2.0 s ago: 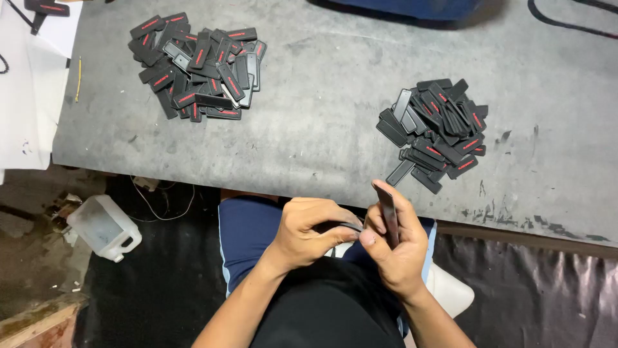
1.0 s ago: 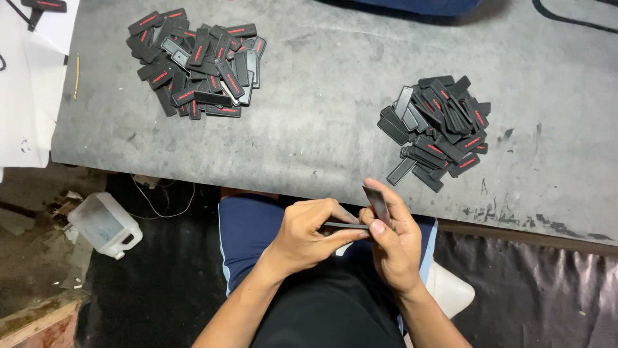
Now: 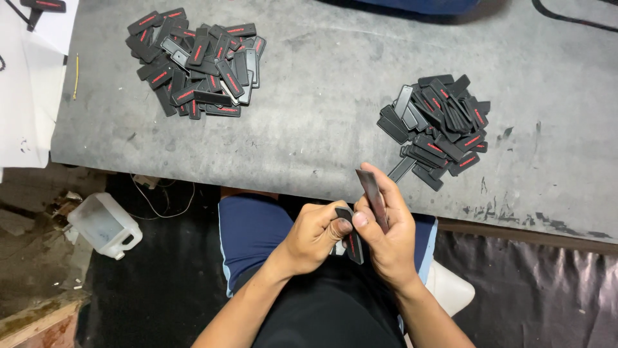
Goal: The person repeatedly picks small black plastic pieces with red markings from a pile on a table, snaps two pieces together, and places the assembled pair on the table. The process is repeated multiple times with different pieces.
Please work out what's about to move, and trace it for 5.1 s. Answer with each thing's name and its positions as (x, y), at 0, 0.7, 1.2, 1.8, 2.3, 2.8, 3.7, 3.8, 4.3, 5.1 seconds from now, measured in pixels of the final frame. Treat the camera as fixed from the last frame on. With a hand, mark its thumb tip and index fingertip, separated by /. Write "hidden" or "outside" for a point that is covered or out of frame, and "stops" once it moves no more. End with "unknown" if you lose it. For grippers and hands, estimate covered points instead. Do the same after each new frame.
brown sandpaper strip: (373, 198) (370, 212) (351, 214) (348, 211) (342, 213) (368, 177) (424, 174) (443, 171) (429, 157) (422, 158)
black plastic tag with red marking: (351, 237) (331, 206) (335, 197) (335, 189) (333, 192) (336, 200) (212, 65) stops
black plastic tag with red marking: hidden hidden hidden hidden hidden hidden hidden (427, 150) (427, 150) (412, 143)
stacked pair of black plastic tags: hidden hidden hidden hidden hidden hidden hidden (425, 149) (425, 149) (410, 143)
left hand: (350, 215)/(347, 235) (320, 181)/(332, 213) (333, 174)/(334, 208) (337, 164)/(339, 196) (334, 165)/(332, 202) (336, 174)/(338, 205) (220, 85)/(195, 65) (246, 104)/(233, 87) (348, 172)/(355, 168) (350, 171)/(359, 172)
right hand: (357, 214)/(366, 170) (343, 230)/(366, 173) (347, 224)/(335, 203) (343, 223)/(327, 205) (340, 232)/(322, 209) (348, 192)/(363, 142) (415, 172)/(424, 153) (432, 171)/(440, 159) (426, 163)/(431, 140) (416, 154)/(420, 143)

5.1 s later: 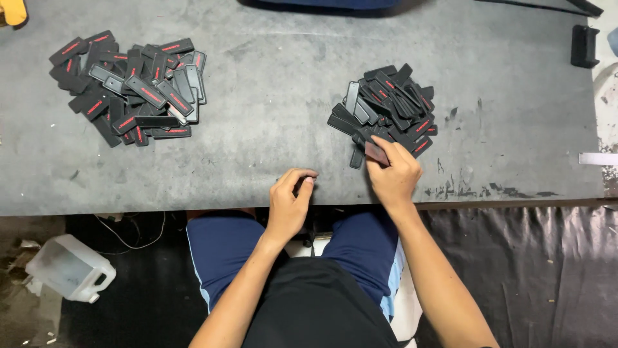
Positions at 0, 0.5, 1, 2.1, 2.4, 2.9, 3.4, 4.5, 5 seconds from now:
brown sandpaper strip: (377, 153) (329, 171) (336, 178) (313, 196) (301, 218) (301, 218) (305, 209) (297, 228) (298, 225)
black plastic tag with red marking: (363, 141) (309, 166) (313, 166) (290, 206) (292, 200) (292, 200) (290, 208) (292, 202) (293, 203)
stacked pair of black plastic tags: (362, 141) (306, 167) stops
left hand: (309, 177)/(318, 176) (298, 171)/(295, 159) (292, 173)/(298, 166) (291, 171)/(302, 197) (292, 173)/(301, 196) (296, 172)/(301, 198) stops
right hand: (371, 149)/(372, 139) (315, 175)/(321, 161) (319, 178)/(319, 175) (311, 199)/(300, 180) (297, 232)/(286, 217) (297, 231)/(285, 215) (303, 222)/(290, 203) (296, 243)/(280, 228) (298, 239)/(283, 224)

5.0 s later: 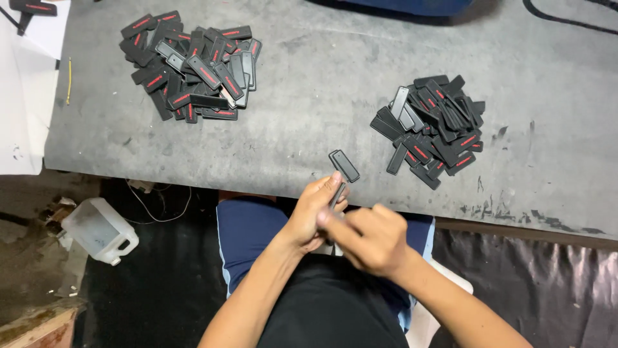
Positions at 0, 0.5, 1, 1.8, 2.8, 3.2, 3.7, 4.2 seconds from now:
brown sandpaper strip: (336, 220) (345, 202) (353, 193) (352, 196) (346, 218) (337, 227) (333, 229) (383, 164)
black plastic tag with red marking: (335, 198) (329, 211) (331, 211) (327, 207) (329, 197) (334, 199) (335, 200) (335, 210)
left hand: (339, 171)/(340, 197) (337, 170)/(338, 198) (339, 170)/(338, 198) (337, 167)/(337, 195) (333, 159)/(338, 189) (337, 165)/(340, 195) stops
right hand: (335, 234)/(322, 217) (346, 216)/(335, 194) (351, 199)/(344, 179) (346, 210)/(336, 189) (342, 231)/(331, 218) (340, 232)/(322, 225) (334, 240)/(319, 230) (367, 173)/(382, 131)

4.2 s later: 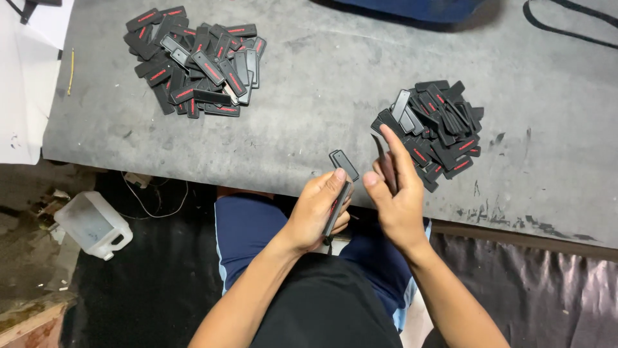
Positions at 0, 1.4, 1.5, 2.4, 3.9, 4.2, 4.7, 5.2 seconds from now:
brown sandpaper strip: (385, 164) (343, 212) (337, 217) (339, 199) (342, 191) (333, 231) (364, 194) (362, 192)
black plastic tag with red marking: (336, 209) (325, 196) (323, 193) (328, 191) (339, 200) (306, 183) (333, 210) (332, 209)
left hand: (342, 166)/(340, 201) (310, 164)/(308, 194) (309, 164)/(307, 194) (312, 171)/(323, 185) (326, 186)/(335, 201) (286, 155)/(293, 182) (329, 168)/(342, 198) (335, 167)/(351, 202)
right hand: (369, 172)/(384, 132) (350, 226)/(340, 199) (342, 232)/(338, 206) (339, 210)/(335, 186) (345, 199)/(341, 175) (342, 246)/(337, 222) (330, 215)/(372, 159) (331, 210)/(370, 155)

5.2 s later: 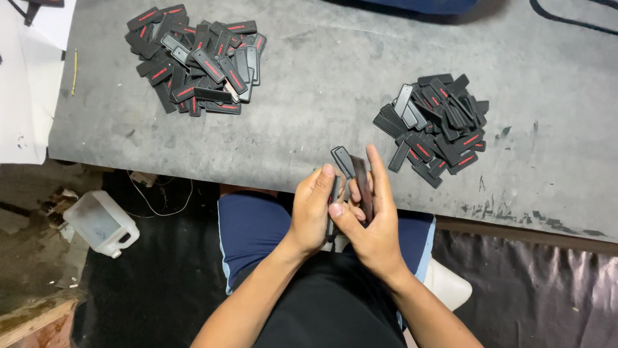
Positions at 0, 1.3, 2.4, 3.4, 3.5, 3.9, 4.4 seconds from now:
brown sandpaper strip: (363, 188) (373, 217) (354, 200) (347, 198) (345, 205) (347, 202) (347, 210)
black plastic tag with red marking: (332, 205) (343, 207) (332, 194) (330, 205) (324, 196) (332, 209) (316, 189)
left hand: (335, 163)/(351, 198) (340, 199)/(347, 197) (343, 188)/(346, 193) (347, 199)/(346, 209) (334, 190)/(336, 201) (349, 205)/(348, 216) (319, 185)/(324, 192)
right hand: (332, 206)/(371, 150) (346, 221)/(385, 178) (361, 210)/(354, 187) (356, 207)/(345, 185) (353, 213)/(343, 191) (357, 211)/(343, 189) (358, 223)/(349, 202)

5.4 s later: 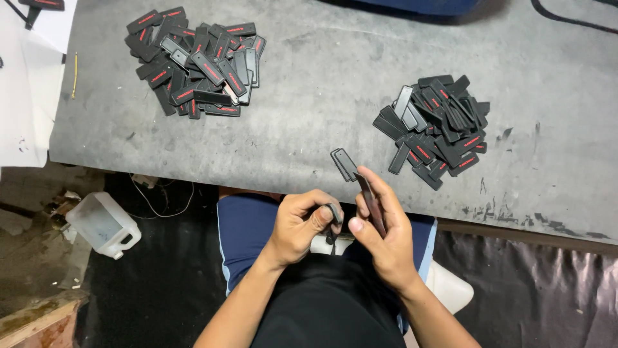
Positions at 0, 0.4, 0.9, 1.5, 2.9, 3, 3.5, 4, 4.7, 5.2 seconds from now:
brown sandpaper strip: (372, 203) (359, 206) (347, 203) (369, 193) (387, 197) (381, 199) (378, 190) (349, 206) (375, 201) (372, 190)
left hand: (336, 206)/(344, 219) (329, 195)/(335, 200) (337, 201)/(344, 209) (333, 197)/(339, 209) (343, 204)/(347, 202) (342, 203)/(346, 200) (340, 203)/(347, 205) (339, 200)/(343, 205) (342, 205)/(342, 211) (343, 210)/(344, 216)
right hand: (351, 219)/(361, 168) (362, 216)/(356, 186) (354, 213)/(346, 189) (350, 199)/(364, 152) (356, 201)/(381, 168) (351, 202)/(377, 172) (365, 192)/(372, 161) (355, 214)/(346, 191) (350, 202)/(370, 167) (362, 199)/(358, 170)

